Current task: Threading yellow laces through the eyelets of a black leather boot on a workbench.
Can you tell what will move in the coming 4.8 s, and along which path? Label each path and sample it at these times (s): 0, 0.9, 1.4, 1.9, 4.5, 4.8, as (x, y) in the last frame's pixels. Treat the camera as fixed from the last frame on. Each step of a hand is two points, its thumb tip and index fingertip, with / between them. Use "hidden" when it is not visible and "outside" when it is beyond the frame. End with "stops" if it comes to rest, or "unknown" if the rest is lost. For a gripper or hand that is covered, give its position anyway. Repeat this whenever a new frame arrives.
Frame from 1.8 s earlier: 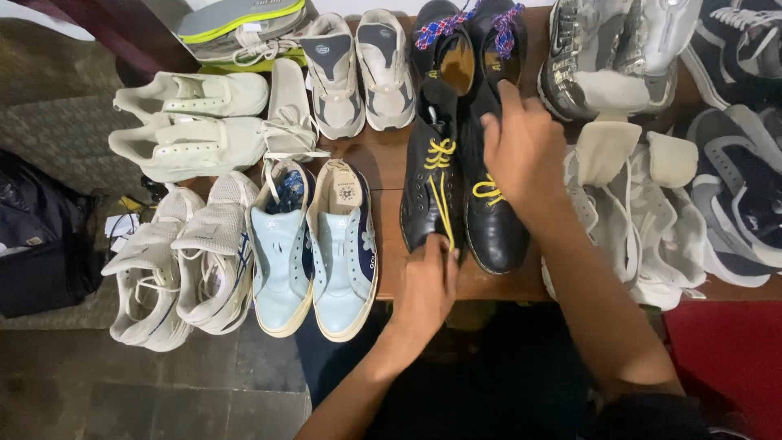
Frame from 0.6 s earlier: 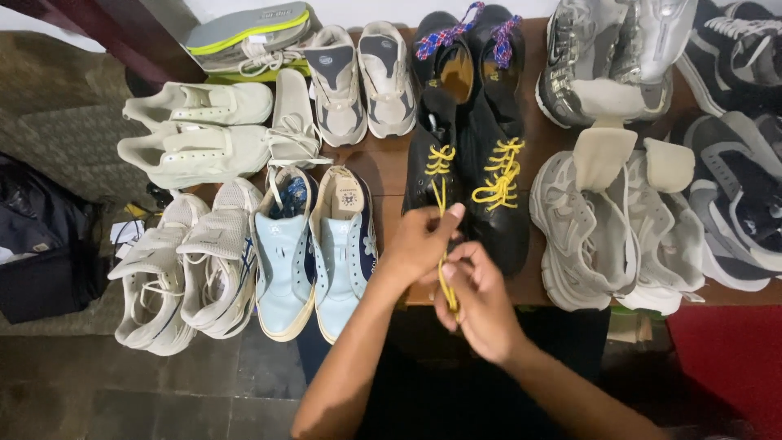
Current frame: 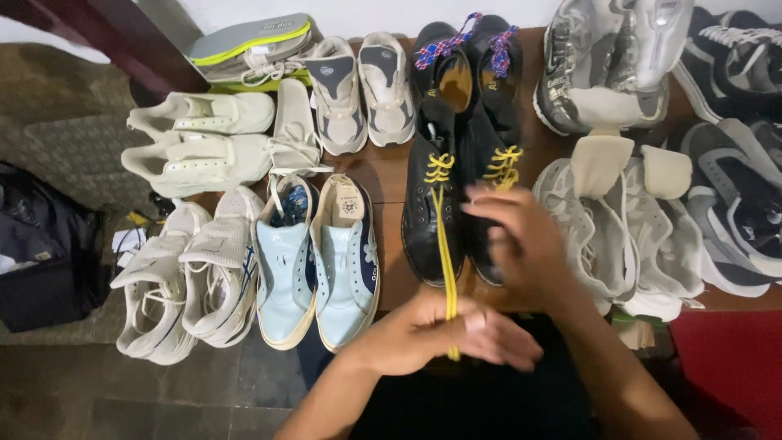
yellow shoelace: (446, 263) (412, 217) (418, 239) (429, 236) (454, 112) (417, 93)
left hand: (486, 322)/(526, 344) (428, 186)/(453, 181) (442, 256)/(461, 267) (455, 244)/(513, 252) (472, 48)/(509, 101) outside
right hand: (496, 226)/(471, 209) (424, 213)/(438, 208) (410, 224)/(427, 208) (414, 191)/(423, 212) (538, 75)/(460, 86) (423, 176)/(416, 204)

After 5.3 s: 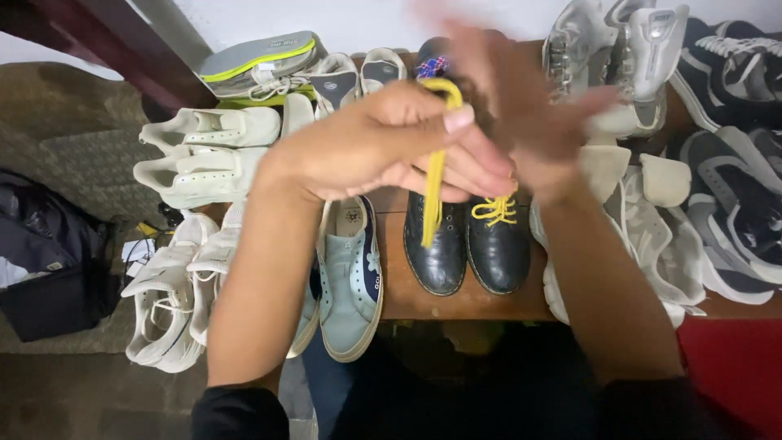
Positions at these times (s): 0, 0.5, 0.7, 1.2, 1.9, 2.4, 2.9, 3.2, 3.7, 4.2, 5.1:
yellow shoelace: (436, 165) (393, 115) (421, 121) (459, 116) (494, 143) (406, 166) (407, 157) (417, 176) (397, 148) (363, 166) (366, 177)
left hand: (465, 112)/(497, 159) (329, 15)/(379, 23) (345, 61)/(382, 82) (448, 215)/(415, 35) (506, 241)/(518, 256) (442, 242)/(460, 130) (314, 63)/(405, 18) (373, 93)/(446, 61) (314, 40)/(407, 31) (240, 69)/(282, 43) (271, 104)/(317, 103)
right hand: (644, 108)/(527, 45) (441, 200)/(436, 232) (463, 173)/(447, 199) (460, 80)/(398, 103) outside/(456, 35) (453, 135)/(439, 130) (549, 143)/(442, 127) (548, 118)/(456, 75) (421, 204)/(400, 208) (424, 222)/(414, 217) (431, 212)/(422, 222)

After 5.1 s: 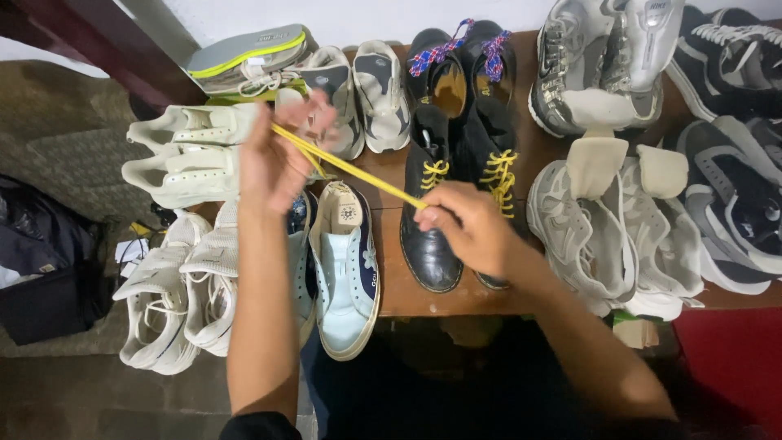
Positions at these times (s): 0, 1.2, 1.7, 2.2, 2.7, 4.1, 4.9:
yellow shoelace: (360, 175) (504, 114) (491, 133) (476, 159) (472, 157) (470, 175) (407, 134)
black leather boot, partly laced: (428, 196) (428, 196) (428, 196) (428, 196) (428, 196) (429, 206) (425, 220)
left hand: (261, 100)/(309, 99) (515, 171)/(549, 156) (499, 199)/(539, 202) (485, 226)/(524, 234) (482, 231)/(520, 238) (417, 191)/(511, 214) (388, 20)/(465, 30)

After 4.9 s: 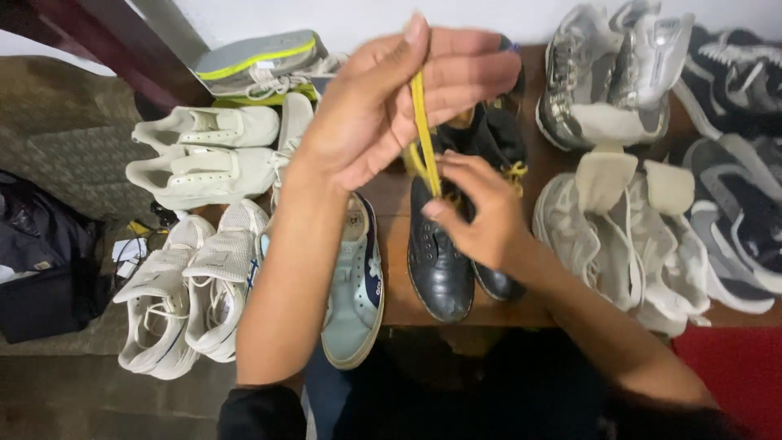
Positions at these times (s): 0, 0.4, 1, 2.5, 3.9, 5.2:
yellow shoelace: (425, 141) (357, 220) (467, 259) (452, 282) (454, 282) (445, 284)
left hand: (419, 28)/(492, 40) (389, 267)/(443, 268) (476, 282)/(498, 301) (476, 343)/(484, 342) (469, 349)/(484, 343) (441, 318)/(461, 317)
right hand: (428, 204)/(431, 164) (441, 195)/(434, 200) (465, 255)/(461, 239) (440, 273)/(441, 242) (448, 243)/(422, 238) (446, 260)/(425, 273)

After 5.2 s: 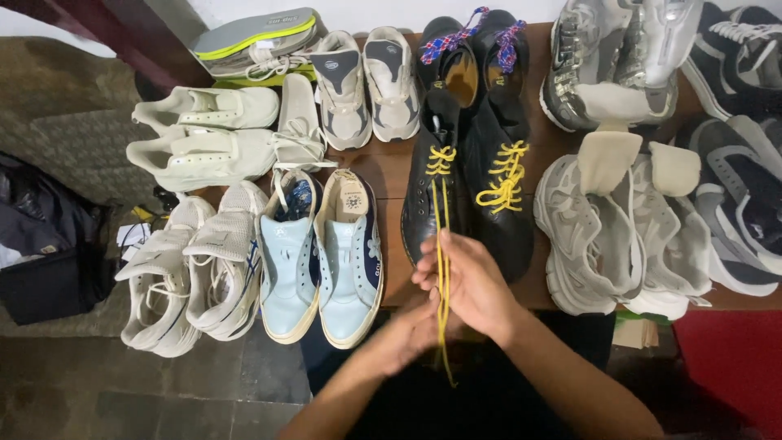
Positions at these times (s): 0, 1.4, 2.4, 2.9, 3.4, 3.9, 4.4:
yellow shoelace: (442, 263) (444, 232) (439, 181) (452, 187) (430, 196) (414, 184) (407, 171)
left hand: (438, 296)/(459, 296) (438, 228)/(461, 222) (195, 187)/(196, 174) (442, 229)/(459, 146) (387, 168)/(321, 47) (258, 120)/(305, 108) (365, 147)/(355, 140)
right hand: (443, 237)/(422, 250) (444, 197)/(446, 197) (711, 212)/(704, 232) (464, 210)/(477, 195) (559, 259)/(557, 295) (504, 243)/(491, 274) (467, 178)/(465, 166)

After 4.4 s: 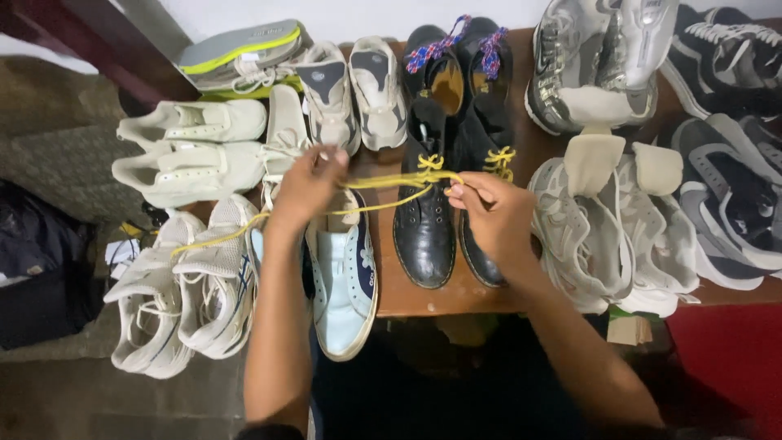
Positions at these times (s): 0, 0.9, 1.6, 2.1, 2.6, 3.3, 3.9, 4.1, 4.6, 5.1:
yellow shoelace: (397, 182) (425, 189) (429, 186) (431, 180) (430, 178) (422, 210) (426, 226) (433, 197) (423, 197) (406, 210)
left hand: (354, 160)/(344, 153) (426, 199)/(428, 200) (434, 195)/(435, 194) (428, 191)/(433, 190) (423, 192)/(431, 180) (378, 286)/(389, 294) (98, 378)/(109, 381) (390, 229)/(389, 208) (419, 209)/(403, 217) (396, 222)/(396, 232)
right hand: (457, 187)/(455, 176) (455, 187)/(449, 180) (445, 213)/(445, 165) (443, 244)/(416, 186) (442, 233)/(427, 175) (412, 209)/(431, 144) (424, 206)/(428, 205) (495, 199)/(491, 212) (425, 174)/(433, 122) (384, 150)/(393, 114)

